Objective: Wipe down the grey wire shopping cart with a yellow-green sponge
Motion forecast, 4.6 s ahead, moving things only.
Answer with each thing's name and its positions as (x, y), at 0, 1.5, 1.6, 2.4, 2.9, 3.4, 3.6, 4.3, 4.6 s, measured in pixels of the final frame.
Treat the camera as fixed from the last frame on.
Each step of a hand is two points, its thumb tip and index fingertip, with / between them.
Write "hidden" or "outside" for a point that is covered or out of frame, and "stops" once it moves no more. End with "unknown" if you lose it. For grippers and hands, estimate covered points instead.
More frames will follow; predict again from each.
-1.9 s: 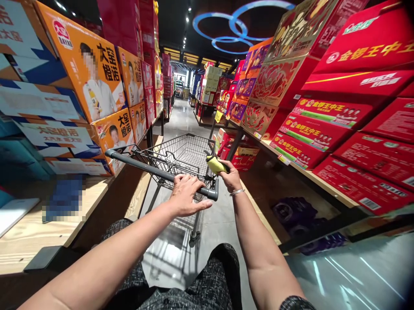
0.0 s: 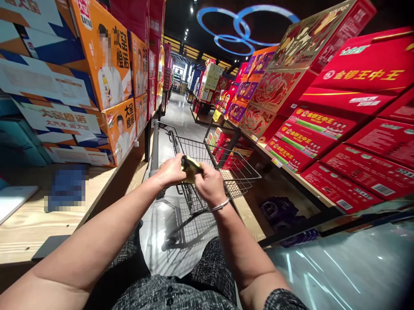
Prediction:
grey wire shopping cart: (202, 165) (201, 173) (200, 173) (198, 173) (199, 173) (201, 176) (202, 179) (195, 183) (192, 182)
yellow-green sponge: (191, 167) (202, 177) (202, 178) (200, 180) (210, 181) (211, 188) (205, 187) (177, 144) (175, 157)
left hand: (188, 173)/(184, 160) (175, 171)/(173, 167) (175, 169)/(173, 166) (175, 170)/(173, 166) (169, 169)/(169, 159) (161, 159)/(171, 154) (171, 167)/(177, 160) (170, 159)/(171, 147) (168, 158)/(169, 142)
right hand: (199, 173)/(194, 167) (204, 189)/(201, 178) (207, 184)/(202, 178) (205, 188)/(199, 178) (210, 190)/(209, 181) (212, 193)/(212, 187) (206, 195)/(206, 186) (180, 147)/(176, 143) (176, 160)/(172, 157)

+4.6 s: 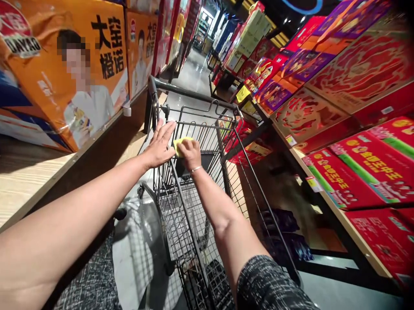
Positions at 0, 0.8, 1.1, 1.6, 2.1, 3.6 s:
grey wire shopping cart: (201, 198) (207, 197) (203, 195) (205, 195) (203, 192) (208, 188)
yellow-green sponge: (182, 146) (218, 122) (202, 162) (214, 151) (207, 174) (178, 189)
left hand: (171, 149)/(177, 123) (171, 149)/(180, 133) (171, 147)/(180, 134) (173, 146)/(180, 134) (175, 144)/(182, 131) (193, 134)/(189, 125)
right hand: (182, 151)/(177, 144) (220, 129)/(216, 115) (206, 164)/(202, 154) (219, 152)/(214, 145) (209, 178)/(208, 172) (178, 196)/(177, 189)

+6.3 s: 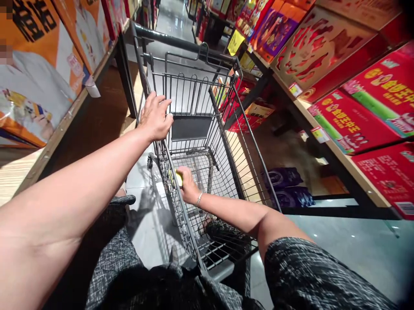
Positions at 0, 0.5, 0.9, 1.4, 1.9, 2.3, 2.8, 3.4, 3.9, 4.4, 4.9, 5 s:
grey wire shopping cart: (197, 162) (197, 161) (197, 156) (197, 158) (195, 156) (195, 156) (197, 155) (196, 156) (198, 156) (195, 154) stops
yellow-green sponge: (179, 178) (178, 190) (215, 180) (244, 156) (213, 183) (173, 191) (173, 177) (188, 197) (248, 165) (203, 199) (174, 204) (178, 194)
left hand: (174, 118)/(174, 100) (173, 112)/(173, 100) (177, 108)/(175, 102) (181, 120)/(176, 113) (179, 123)/(179, 121) (181, 120)/(177, 121) (176, 122)/(177, 119) (179, 122)/(180, 119) (172, 123)/(177, 120) (178, 122)/(179, 124) stops
right hand: (178, 187)/(176, 171) (180, 193)/(174, 191) (219, 185)/(215, 186) (228, 165)/(226, 164) (206, 191)/(200, 190) (172, 199)/(168, 184) (178, 186)/(172, 166) (200, 202)/(186, 201) (235, 178)/(235, 179) (202, 214)/(193, 208) (176, 210)/(167, 200) (179, 201)/(170, 189)

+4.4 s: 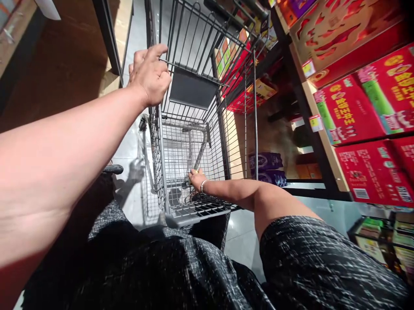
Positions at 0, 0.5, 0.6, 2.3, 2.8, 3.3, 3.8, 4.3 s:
grey wire shopping cart: (193, 125) (195, 125) (195, 124) hidden hidden hidden (202, 127) (206, 135)
yellow-green sponge: (194, 174) (166, 176) (171, 167) hidden (208, 202) (203, 207) (170, 209) (178, 216)
right hand: (192, 187)/(184, 181) (167, 182)/(159, 172) (172, 173)/(163, 160) unknown

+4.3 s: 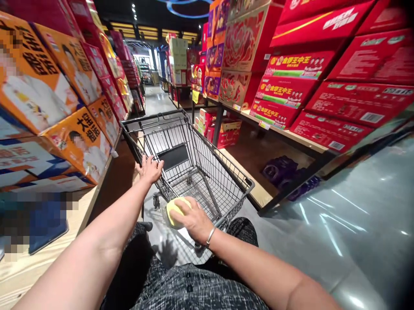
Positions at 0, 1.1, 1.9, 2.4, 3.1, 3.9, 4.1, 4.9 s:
grey wire shopping cart: (188, 168) (184, 164) (181, 162) (177, 164) (173, 159) (169, 155) (171, 156) (178, 151)
yellow-green sponge: (177, 212) (231, 168) (184, 160) (192, 155) (194, 150) (114, 170) (122, 169) (114, 160)
left hand: (162, 162)/(160, 166) (192, 170)/(180, 160) (128, 164)/(120, 153) (131, 163)/(125, 163) (129, 160)/(125, 156) (72, 148)/(109, 146) (90, 151)/(120, 155) (118, 171)/(113, 154)
right hand: (178, 217)/(171, 212) (239, 175)/(232, 165) (189, 166)/(185, 155) (193, 160)/(193, 151) (195, 154)/(194, 147) (117, 176)/(108, 177) (126, 177)/(113, 179) (128, 161)/(111, 158)

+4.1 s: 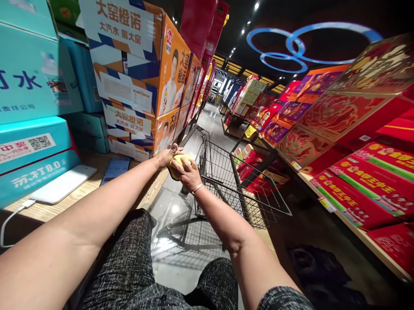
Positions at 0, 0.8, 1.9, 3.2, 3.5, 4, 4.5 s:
yellow-green sponge: (179, 165) (181, 156) (204, 175) (206, 190) (212, 215) (204, 206) (222, 188)
left hand: (176, 143)/(184, 154) (176, 165)/(181, 150) (191, 177)/(202, 168) (197, 188)/(205, 178) (200, 188)/(205, 177) (202, 186)/(209, 177) (210, 187)/(215, 179)
right hand: (178, 173)/(169, 169) (189, 163)/(181, 154) (208, 184)/(203, 171) (205, 199)/(200, 195) (208, 216)/(204, 215) (204, 211)/(200, 209) (219, 195)/(215, 189)

